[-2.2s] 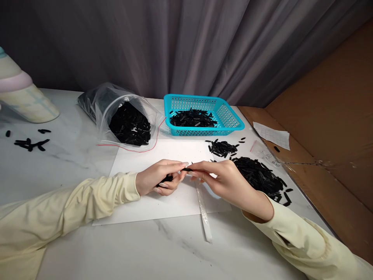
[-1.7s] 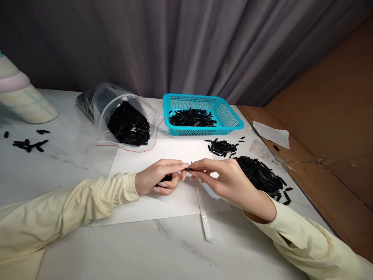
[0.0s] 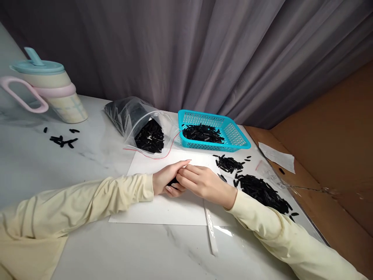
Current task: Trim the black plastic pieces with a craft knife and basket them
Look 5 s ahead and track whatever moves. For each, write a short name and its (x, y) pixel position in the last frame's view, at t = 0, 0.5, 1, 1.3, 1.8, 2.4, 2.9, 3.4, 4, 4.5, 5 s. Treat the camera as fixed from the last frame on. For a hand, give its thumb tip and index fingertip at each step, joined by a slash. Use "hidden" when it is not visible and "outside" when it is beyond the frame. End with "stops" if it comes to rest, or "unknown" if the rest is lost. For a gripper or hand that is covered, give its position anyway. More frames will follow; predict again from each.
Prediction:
handful of black plastic pieces: (173, 182) (175, 187) (179, 190) (181, 192) (180, 191) (179, 193) (179, 192) (178, 189) (172, 187) (176, 192) (180, 197)
small black plastic piece: hidden (190, 180) (203, 196) (204, 193) (204, 192) (203, 192) (204, 191) (220, 156) hidden hidden hidden
left hand: (192, 159)/(178, 176) (197, 166)/(196, 189) (205, 192)/(201, 204) (201, 196)/(205, 192) (198, 194)/(203, 191) (197, 194)/(204, 192) (196, 193)/(203, 189) (195, 172)/(203, 179) (188, 156)/(181, 178) (203, 176)/(201, 186) (199, 202)/(208, 194)
right hand: (180, 181)/(180, 182) (194, 179)/(196, 184) (208, 195)/(211, 203) (212, 194)/(212, 202) (213, 190)/(212, 203) (210, 191)/(207, 211) (210, 195)/(204, 196) (223, 157)/(219, 156) (181, 186)/(178, 194) (213, 198)/(212, 189) (217, 202)/(212, 194)

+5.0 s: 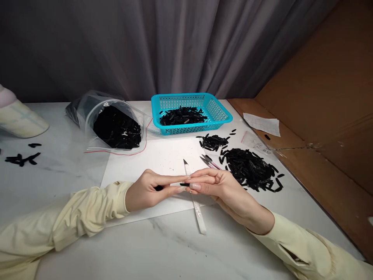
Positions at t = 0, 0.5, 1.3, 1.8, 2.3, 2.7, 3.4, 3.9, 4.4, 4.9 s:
handful of black plastic pieces: (159, 188) (161, 185) (160, 186) (159, 187) (160, 186) (156, 182) (150, 180) (149, 183) (152, 186) (154, 189)
small black plastic piece: (185, 184) (189, 183) (185, 182) (186, 182) (186, 183) (194, 139) hidden hidden hidden hidden
small black plastic piece: hidden hidden hidden hidden hidden hidden hidden hidden (161, 179) (185, 180)
left hand: (179, 189)/(189, 178) (181, 186)/(188, 183) (179, 184)/(183, 184) (178, 186)/(185, 183) (179, 186)/(186, 183) (171, 158)/(186, 168) (164, 147)/(167, 178) (168, 149)/(172, 174) (173, 154)/(175, 189) (182, 178)/(186, 190)
right hand: (193, 185)/(191, 178) (190, 185)/(192, 166) (190, 186)/(185, 182) (193, 186)/(188, 185) (194, 185)/(191, 190) (199, 139)/(199, 146) (163, 176)/(159, 191) (164, 185)/(162, 194) (167, 182)/(161, 185) (189, 179)/(188, 179)

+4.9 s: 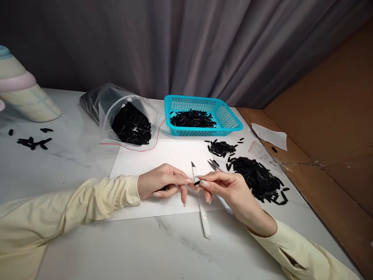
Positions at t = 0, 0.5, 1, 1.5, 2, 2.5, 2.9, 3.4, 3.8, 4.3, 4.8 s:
handful of black plastic pieces: (164, 188) (167, 187) (167, 185) (166, 184) (167, 184) (166, 185) (176, 177) (173, 184) (174, 188) hidden hidden
small black plastic piece: (197, 183) (195, 182) (195, 181) (195, 180) (196, 178) (196, 181) (213, 115) hidden hidden hidden hidden
small black plastic piece: hidden hidden hidden hidden hidden hidden hidden hidden (189, 191) (204, 191) (200, 190)
left hand: (193, 180)/(196, 193) (192, 181)/(196, 188) (191, 177)/(189, 190) (190, 178)/(192, 186) (190, 178)/(194, 181) (190, 177)/(195, 177) (194, 181)/(192, 174) (195, 188)/(197, 166) (198, 200)/(201, 177) (200, 195)/(198, 197) (193, 190)/(198, 197)
right hand: (201, 182)/(199, 182) (202, 182)/(198, 185) (208, 184)/(196, 181) (206, 184)/(194, 180) (200, 183)/(192, 177) (199, 185)/(196, 172) (215, 123)/(211, 112) (202, 190)/(174, 186) (196, 194)/(188, 198) (204, 194)/(215, 201) (200, 192)/(207, 196)

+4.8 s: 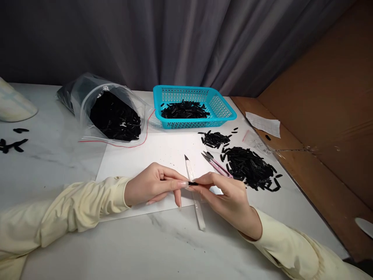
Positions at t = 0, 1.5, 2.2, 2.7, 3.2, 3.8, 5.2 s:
handful of black plastic pieces: hidden (162, 177) (153, 174) (152, 176) (151, 181) (156, 182) (152, 170)
small black plastic piece: (193, 184) (188, 177) hidden hidden hidden hidden hidden
small black plastic piece: hidden hidden hidden hidden (187, 169) (188, 172) (197, 113)
left hand: (186, 184)/(191, 191) (184, 179)/(191, 176) (169, 146)/(186, 163) (168, 142)/(168, 168) (180, 160)/(191, 177) (183, 170)/(189, 181) (170, 150)/(184, 160)
right hand: (193, 186)/(200, 189) (193, 175)/(189, 180) (176, 138)/(172, 139) (159, 173)/(161, 176) (191, 170)/(189, 171) (194, 173)/(185, 174) (205, 115)/(197, 113)

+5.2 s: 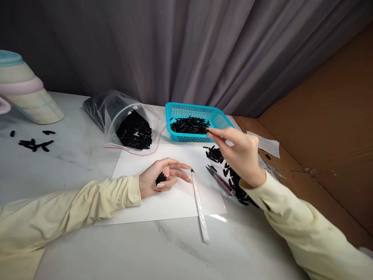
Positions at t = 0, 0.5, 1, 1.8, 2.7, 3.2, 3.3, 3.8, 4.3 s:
handful of black plastic pieces: (161, 178) (160, 179) (160, 181) (161, 189) hidden hidden hidden hidden hidden
left hand: (178, 161)/(190, 171) (173, 150)/(168, 170) (173, 149)/(170, 176) (189, 178)/(196, 181) (189, 188)/(193, 187) (189, 190)/(191, 188) stops
right hand: (212, 134)/(205, 132) (165, 173)/(158, 178) (168, 173)/(165, 177) (199, 179)/(203, 184) (196, 187)/(190, 185) (199, 188)/(195, 179) (199, 187)/(195, 179) stops

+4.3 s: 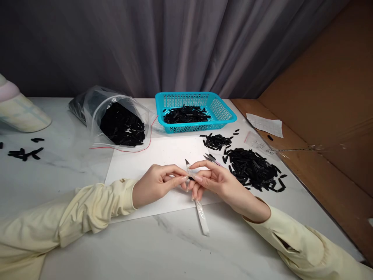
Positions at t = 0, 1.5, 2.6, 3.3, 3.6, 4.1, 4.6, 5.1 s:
handful of black plastic pieces: hidden (152, 174) (154, 181) hidden hidden hidden hidden hidden
small black plastic piece: hidden hidden (175, 170) (189, 183) stops
left hand: (186, 179)/(188, 181) (163, 139)/(156, 166) (178, 152)/(186, 170) (189, 181)/(191, 169) (188, 184)/(190, 169) (186, 181)/(189, 168) (188, 179)/(191, 168) (186, 177)/(191, 167)
right hand: (194, 175)/(191, 169) (162, 171)/(155, 180) (181, 171)/(174, 171) (192, 184)/(192, 177) (188, 185)/(189, 181) (187, 184)/(185, 185) (191, 183)/(189, 183) (191, 184)/(189, 185)

